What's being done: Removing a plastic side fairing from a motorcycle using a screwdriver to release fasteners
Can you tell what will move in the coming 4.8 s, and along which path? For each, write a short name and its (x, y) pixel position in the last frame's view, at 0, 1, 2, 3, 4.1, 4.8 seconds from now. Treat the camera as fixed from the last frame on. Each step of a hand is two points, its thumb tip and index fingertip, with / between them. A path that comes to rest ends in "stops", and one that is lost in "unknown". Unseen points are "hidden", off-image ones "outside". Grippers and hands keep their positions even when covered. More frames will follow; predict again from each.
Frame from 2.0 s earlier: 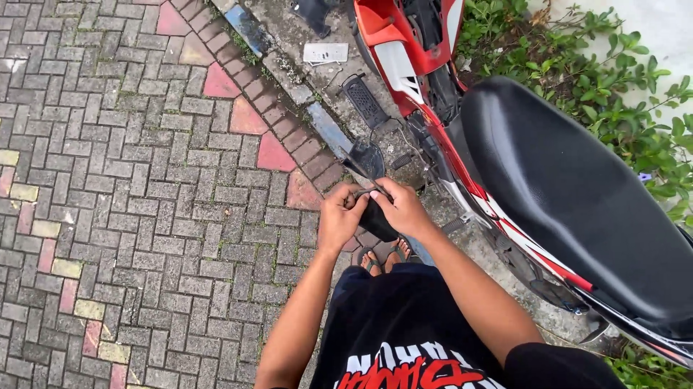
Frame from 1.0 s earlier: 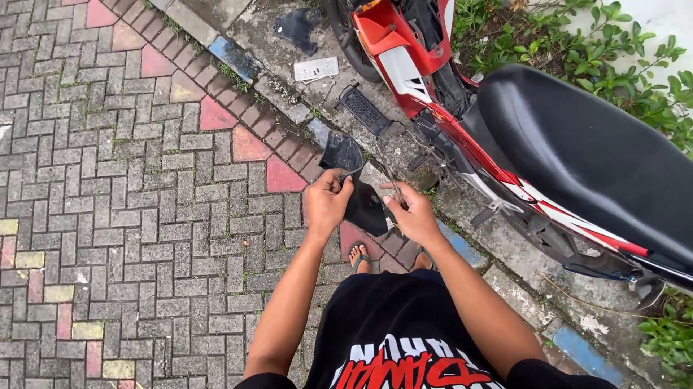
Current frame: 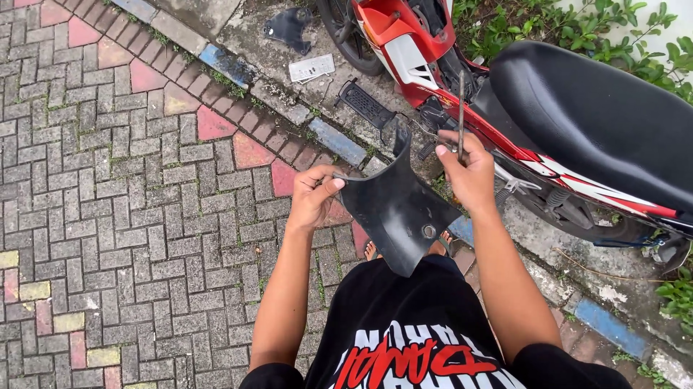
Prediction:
black plastic fairing panel: (396, 211) (390, 248) (410, 249) (415, 258) (411, 255) (416, 265)
long screwdriver with amber handle: (461, 135) (441, 143) (461, 124) (473, 125) (477, 134) (497, 133)
small metal clip nut: hidden (408, 172) (430, 175) (441, 184) (437, 182) hidden
left hand: (343, 182)/(341, 176) (340, 161)/(344, 164) (366, 153)/(367, 156) (365, 155)/(368, 158) (359, 155)/(361, 158) (363, 158)/(366, 163)
right hand: (442, 150)/(440, 135) (416, 183)/(413, 177) (436, 178)/(430, 166) (452, 190)/(440, 179) (438, 177)/(432, 180) (450, 189)/(444, 188)

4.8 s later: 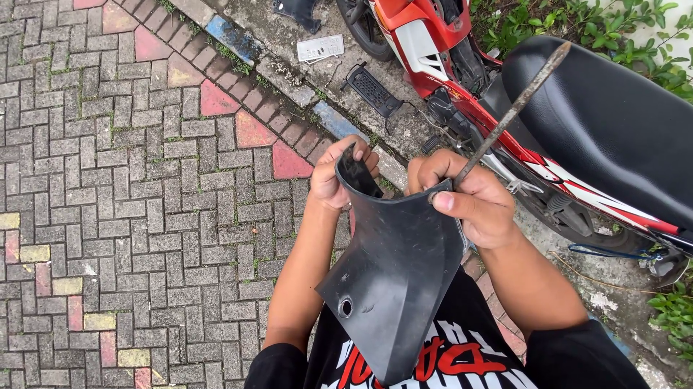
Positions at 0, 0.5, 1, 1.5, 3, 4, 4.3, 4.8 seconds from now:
black plastic fairing panel: (395, 272) (392, 271) (378, 255) (373, 251) (351, 263) (375, 269) (377, 263) (376, 255)
long screwdriver with amber handle: (487, 146) (496, 149) (508, 136) (513, 163) (405, 179) (512, 164) (504, 197) (531, 184)
small metal clip nut: hidden hidden hidden hidden hidden (412, 185) (410, 179) (406, 171)
left hand: (353, 155)/(356, 160) (347, 152)/(352, 158) (334, 140)/(341, 148) (330, 135)/(338, 144) (300, 155)/(311, 158) (321, 162)/(320, 169) (323, 160)/(322, 167) (321, 155)/(321, 162)
right hand: (432, 201)/(427, 199) (439, 206)/(434, 196) (451, 191)/(445, 187) (445, 180)/(443, 177) (418, 174)/(401, 181) (422, 174)/(428, 167) (425, 163)/(427, 162) (430, 163)/(439, 162)

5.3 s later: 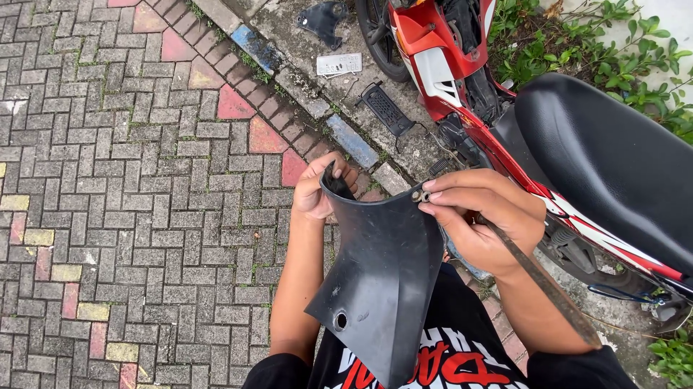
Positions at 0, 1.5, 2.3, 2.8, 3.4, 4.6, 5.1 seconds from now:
long screwdriver with amber handle: (514, 251) (505, 162) (472, 147) (480, 155) (511, 173) (500, 161) (478, 175)
right hand: (424, 193)/(426, 197) (435, 201)/(444, 194) (430, 207)/(435, 195) (423, 204)/(432, 194) (435, 201)/(440, 198) (439, 191)/(433, 182) (434, 182)/(422, 182)

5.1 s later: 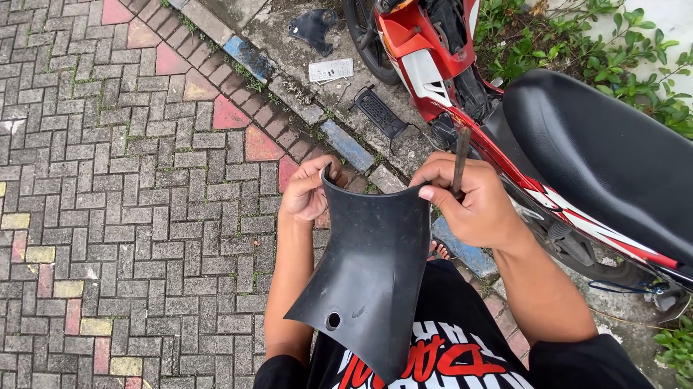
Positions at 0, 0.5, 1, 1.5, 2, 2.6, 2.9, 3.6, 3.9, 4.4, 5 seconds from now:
black plastic fairing panel: (366, 270) (365, 273) (355, 274) (352, 267) (361, 274) (355, 270) (347, 272) (321, 266) (301, 280) (274, 158) (221, 18)
long screwdriver with amber handle: (459, 173) (467, 156) (456, 158) (440, 156) (457, 167) (432, 199) (421, 216) (361, 217) (339, 209) (304, 93) outside
left hand: (328, 171)/(332, 178) (326, 175)/(332, 180) (327, 173)/(332, 178) (324, 170)/(331, 176) (333, 173)/(339, 179) (334, 175)/(340, 176) (337, 172)/(344, 171) (311, 181)/(319, 177) (284, 204)/(290, 201) (248, 137)/(253, 133) (208, 28)/(212, 25)
right hand: (417, 182)/(406, 182) (420, 197)/(409, 182) (412, 198)/(405, 188) (411, 190)/(401, 186) (416, 196)/(413, 193) (424, 204)/(408, 202) (419, 210)/(400, 211) (375, 210)/(356, 200) (344, 207)/(327, 193) (294, 83)/(292, 80) outside

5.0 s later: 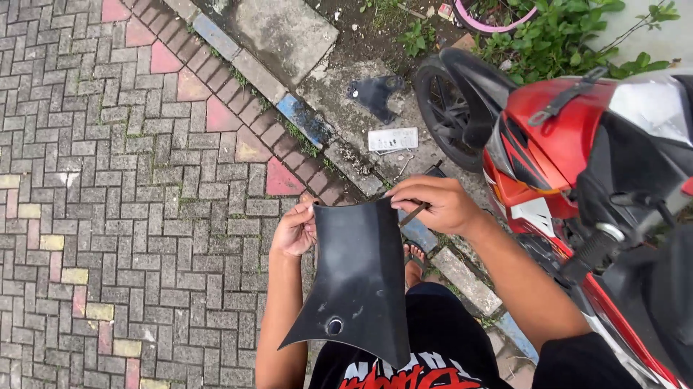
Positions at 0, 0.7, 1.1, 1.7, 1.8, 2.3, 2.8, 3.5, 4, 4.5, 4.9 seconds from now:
black plastic fairing panel: (355, 276) (301, 109) (340, 106) (346, 133) (345, 137) (348, 129) (335, 129) stops
long screwdriver with amber handle: (415, 213) (370, 80) (383, 91) (385, 104) (388, 115) (385, 129) (372, 108) (359, 104) stops
left hand: (308, 209)/(314, 206) (298, 67)/(297, 71) (337, 77)/(335, 78) (341, 107)/(337, 108) (336, 113)/(333, 115) (333, 112)/(331, 115) (335, 99)/(345, 98) (343, 102)/(352, 106) stops
right hand: (393, 199)/(391, 202) (349, 78)/(348, 76) (370, 92)/(370, 88) (382, 107)/(384, 108) (382, 115)/(384, 116) (381, 129)/(381, 130) (365, 110)/(365, 110) (351, 107)/(352, 108) stops

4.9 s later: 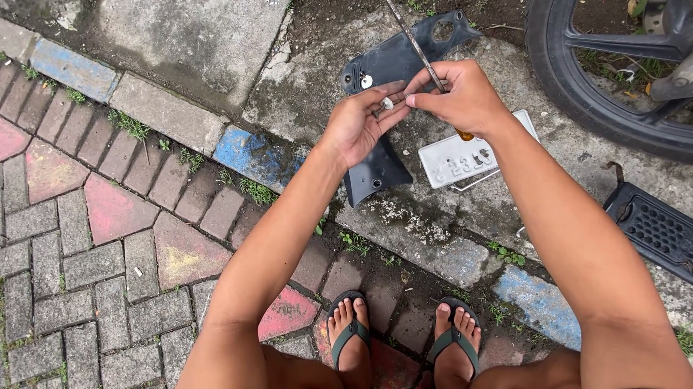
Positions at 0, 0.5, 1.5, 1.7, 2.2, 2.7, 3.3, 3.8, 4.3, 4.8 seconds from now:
long screwdriver with amber handle: (430, 69) (430, 69) (423, 72) (423, 73) (427, 77) (421, 77) (423, 75) (431, 75) (430, 75) (412, 73)
small screw with washer: (387, 104) (381, 111) (395, 103) (396, 103) hidden hidden (398, 99) (399, 95) (400, 97) (398, 101)
left hand: (384, 95)/(402, 85) (387, 105)/(401, 83) (392, 106)/(383, 97) (393, 105)/(383, 98) (398, 101)/(387, 91) stops

